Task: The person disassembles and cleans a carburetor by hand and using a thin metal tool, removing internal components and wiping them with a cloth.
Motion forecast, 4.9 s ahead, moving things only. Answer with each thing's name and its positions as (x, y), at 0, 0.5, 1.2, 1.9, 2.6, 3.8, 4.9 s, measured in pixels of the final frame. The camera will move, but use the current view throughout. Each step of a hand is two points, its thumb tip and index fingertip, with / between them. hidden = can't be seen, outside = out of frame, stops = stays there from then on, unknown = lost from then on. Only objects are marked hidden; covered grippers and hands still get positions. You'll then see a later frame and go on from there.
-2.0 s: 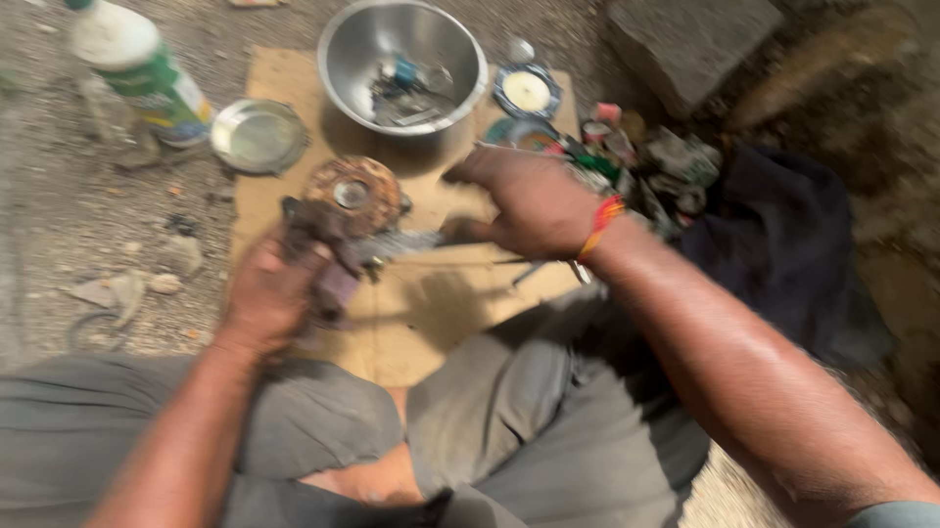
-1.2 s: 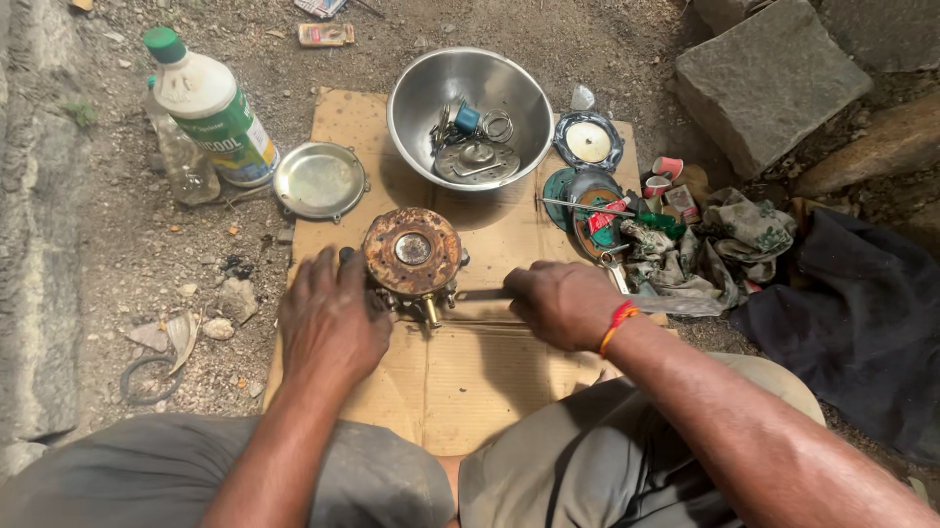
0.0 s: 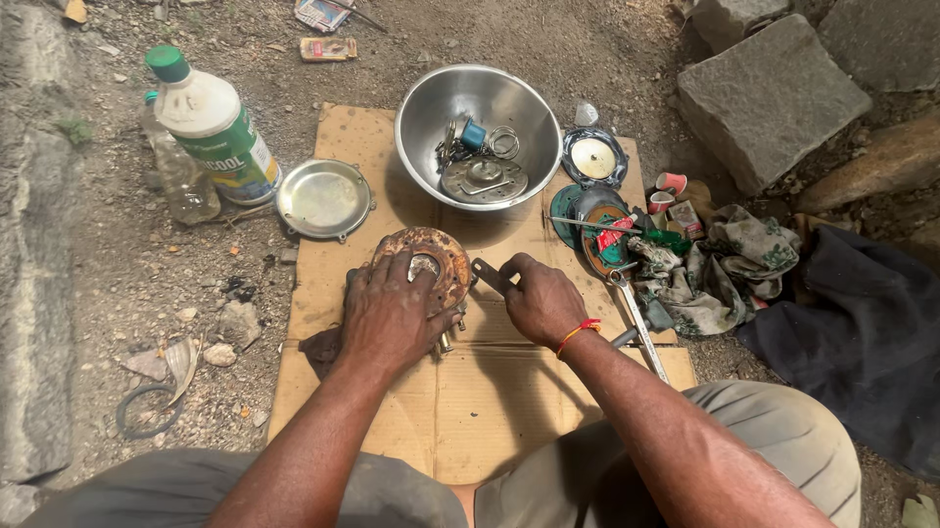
thin flat metal blade: (507, 287) (510, 296) (502, 292) (492, 295) (490, 293) (485, 292) (494, 281)
left hand: (457, 321)/(427, 276) (458, 317)/(426, 269) (460, 315)/(424, 272) (458, 313)/(422, 271) (455, 315)/(422, 269) (463, 328)/(401, 249) (470, 340)/(389, 264)
right hand: (510, 287)/(506, 274) (497, 285)/(512, 293) (493, 287)/(511, 299) (485, 293)/(507, 307) (482, 290)/(495, 298) (459, 291)/(491, 304) (491, 274)/(493, 270)

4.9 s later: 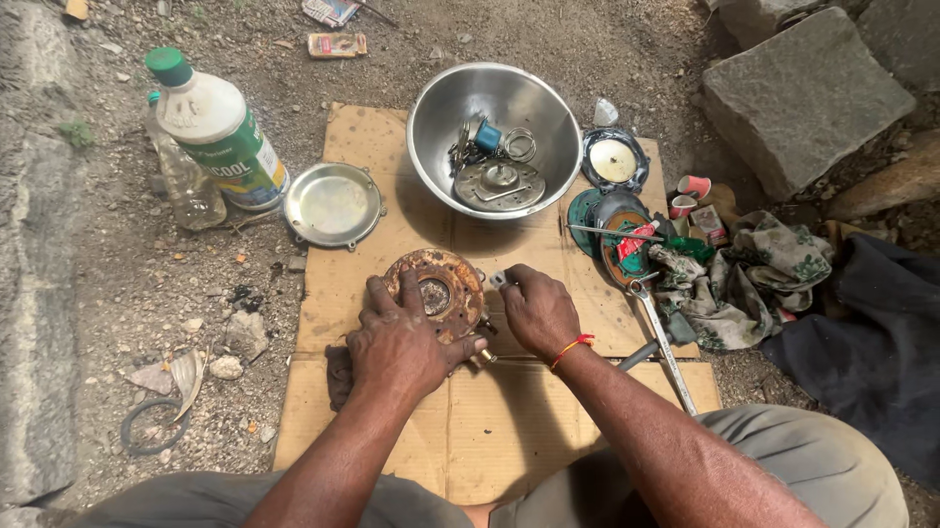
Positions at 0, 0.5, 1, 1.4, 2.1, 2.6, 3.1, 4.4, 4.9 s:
metal carburetor body with brass fittings: (451, 331) (451, 332) (450, 331) (448, 335) (444, 336) (442, 335) (432, 306) stops
rusty round diaphragm cover: (433, 295) (434, 296) (435, 296) (434, 291) (431, 292) (432, 291) (421, 267) stops
thin flat metal blade: (508, 285) (505, 289) (604, 342) (506, 318) (498, 326) (500, 322) (622, 334) (491, 285) (599, 338)
left hand: (484, 346)/(401, 267) (486, 347)/(400, 268) (478, 350)/(400, 268) (450, 375)/(399, 263) (449, 372)/(402, 260) (443, 374)/(408, 259) (469, 328)/(384, 252) stops
right hand: (506, 279)/(507, 273) (502, 290)/(504, 292) (488, 303)/(496, 309) (503, 319)/(496, 292) (496, 324)/(497, 315) (493, 334)/(495, 313) (488, 284)/(497, 272) (480, 298)/(486, 287) (478, 296)/(473, 281)

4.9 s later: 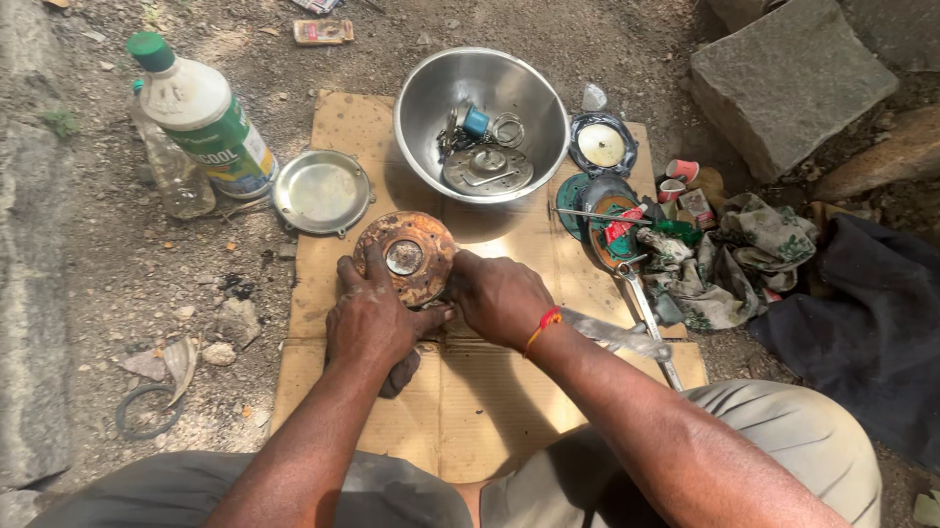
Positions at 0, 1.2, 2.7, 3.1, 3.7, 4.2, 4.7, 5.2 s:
thin flat metal blade: (585, 327) (582, 330) (574, 336) (446, 295) (574, 326) (578, 324) (583, 323) (580, 270)
left hand: (449, 318)/(364, 239) (424, 315)/(357, 232) (421, 309)/(357, 263) (416, 308)/(368, 282) (420, 324)/(379, 290) (399, 308)/(380, 246) (399, 290)/(393, 289) (415, 314)/(413, 294)
right hand: (463, 288)/(458, 273) (462, 301)/(467, 285) (453, 301)/(455, 286) (442, 303)/(435, 280) (444, 302)/(451, 282) (446, 296)/(442, 273) (446, 294)/(445, 274) (458, 293)/(457, 278)

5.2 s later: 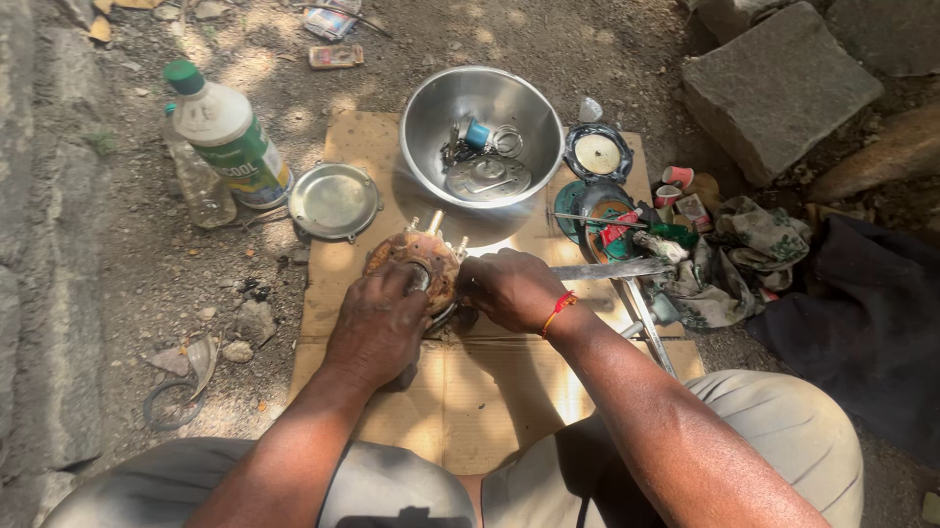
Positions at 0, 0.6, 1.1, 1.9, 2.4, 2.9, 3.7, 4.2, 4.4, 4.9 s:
metal carburetor body with brass fittings: (426, 305) (433, 297) (430, 299) (430, 316) (432, 312) (429, 314) (444, 309) (433, 310) (429, 309) (391, 291)
rusty round diaphragm cover: (414, 274) (414, 268) (433, 287) (426, 280) (431, 273) (431, 276) (448, 275) (443, 276) (443, 278) (414, 259)
thin flat metal blade: (580, 271) (479, 278) (486, 275) (505, 319) (523, 309) (524, 306) (545, 293) (522, 289) (520, 290) (491, 289)
left hand: (423, 317)/(421, 297) (429, 293)/(417, 280) (453, 343)/(453, 287) (430, 303)/(425, 290) (421, 331)/(427, 295) (409, 295)/(424, 288) (427, 297)/(430, 285) (426, 323)/(420, 256) (434, 319)/(416, 245) (413, 288)/(372, 221)
right hand: (464, 296)/(462, 282) (472, 302)/(482, 264) (484, 286)/(491, 244) (469, 325)/(461, 279) (456, 302)/(457, 291) (443, 325)/(434, 293) (451, 302)/(451, 277) (442, 308)/(429, 281) (448, 307)/(426, 284) (435, 300)/(424, 270)

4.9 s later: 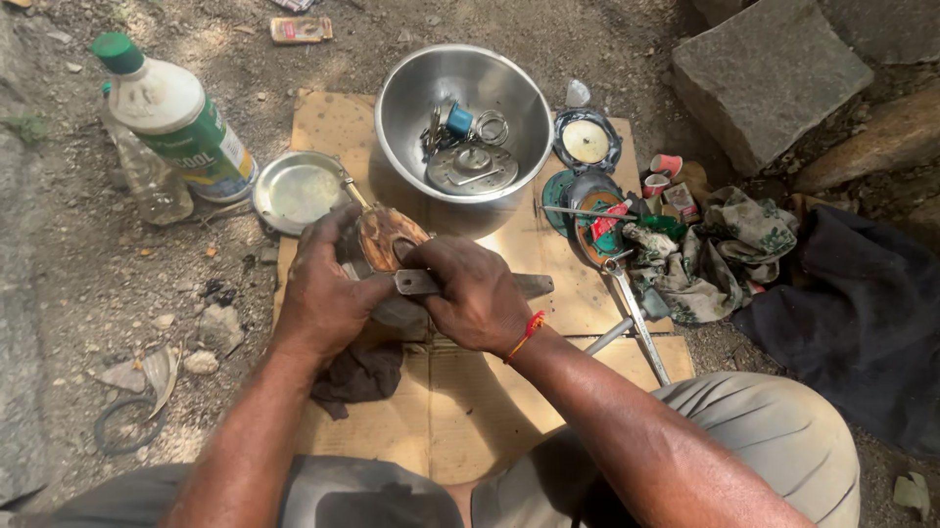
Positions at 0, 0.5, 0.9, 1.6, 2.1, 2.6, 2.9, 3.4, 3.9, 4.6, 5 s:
metal carburetor body with brass fittings: (376, 285) (383, 276) (388, 271) (395, 271) (391, 279) (384, 279) (394, 283) (394, 284) (414, 284) (416, 274) (405, 266)
rusty round diaphragm cover: (401, 251) (409, 249) (420, 249) (428, 269) (426, 270) (417, 270) (422, 280) (429, 290) (447, 300) (433, 312) (415, 315)
thin flat metal blade: (485, 283) (520, 303) (494, 281) (488, 290) (439, 264) (496, 306) (508, 292) (435, 277) (454, 254) (544, 364) (540, 375)
left hand: (400, 281)/(353, 208) (392, 274)/(359, 207) (413, 267)/(362, 228) (403, 272)/(375, 233) (389, 262)/(350, 230) (395, 261)/(363, 240) (402, 273)/(382, 250) (405, 273)/(374, 258) (423, 257)/(394, 251) (402, 274)/(394, 265) (371, 264)/(366, 258)
right hand: (424, 295)/(413, 263) (431, 279)/(420, 255) (415, 296)/(412, 261) (418, 291)/(418, 256) (424, 280)/(429, 272) (413, 316)/(412, 291) (422, 296)/(428, 282) (422, 283)/(438, 278) (449, 252)/(457, 258) (451, 256)/(453, 275) (440, 274)/(447, 292)

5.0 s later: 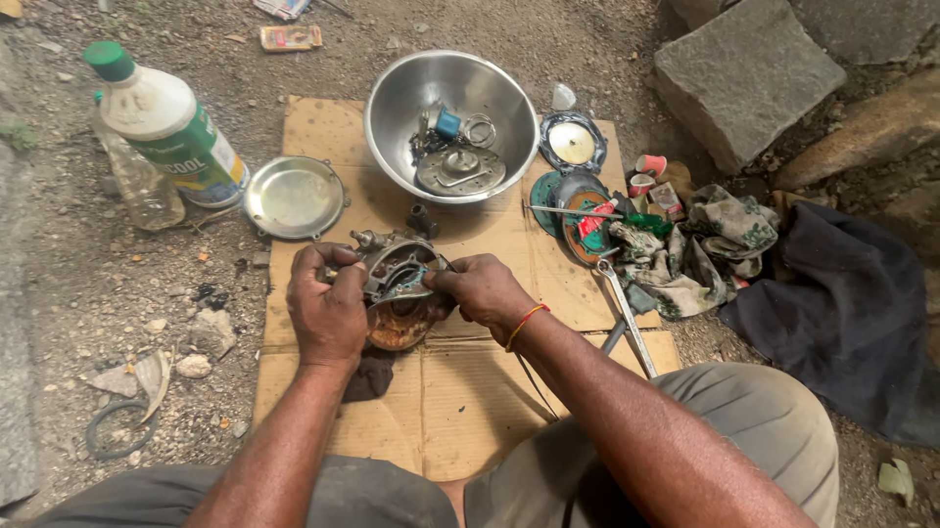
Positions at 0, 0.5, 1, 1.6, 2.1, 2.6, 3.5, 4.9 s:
metal carburetor body with brass fittings: (391, 270) (389, 272) (368, 269) (358, 268) (356, 282) (369, 291) (385, 288) (365, 303)
rusty round diaphragm cover: (401, 318) (398, 316) (397, 290) (392, 285) (392, 274) (403, 268) (424, 271) (411, 256)
thin flat metal blade: (526, 374) (528, 380) (531, 382) (526, 386) (491, 322) stops
left hand: (356, 268)/(352, 263) (352, 271)/(350, 264) (339, 263)/(338, 254) (336, 258)/(337, 254) (347, 253)/(347, 250) (377, 250)/(373, 245) (401, 261)/(393, 247) (323, 270)/(312, 259)
right hand: (426, 277)/(433, 295) (421, 281)/(442, 265) (426, 301)/(438, 285) (430, 285)/(455, 265) (373, 343)/(389, 256) (410, 295)/(418, 284) (418, 270)/(438, 284) (454, 230)/(442, 220)

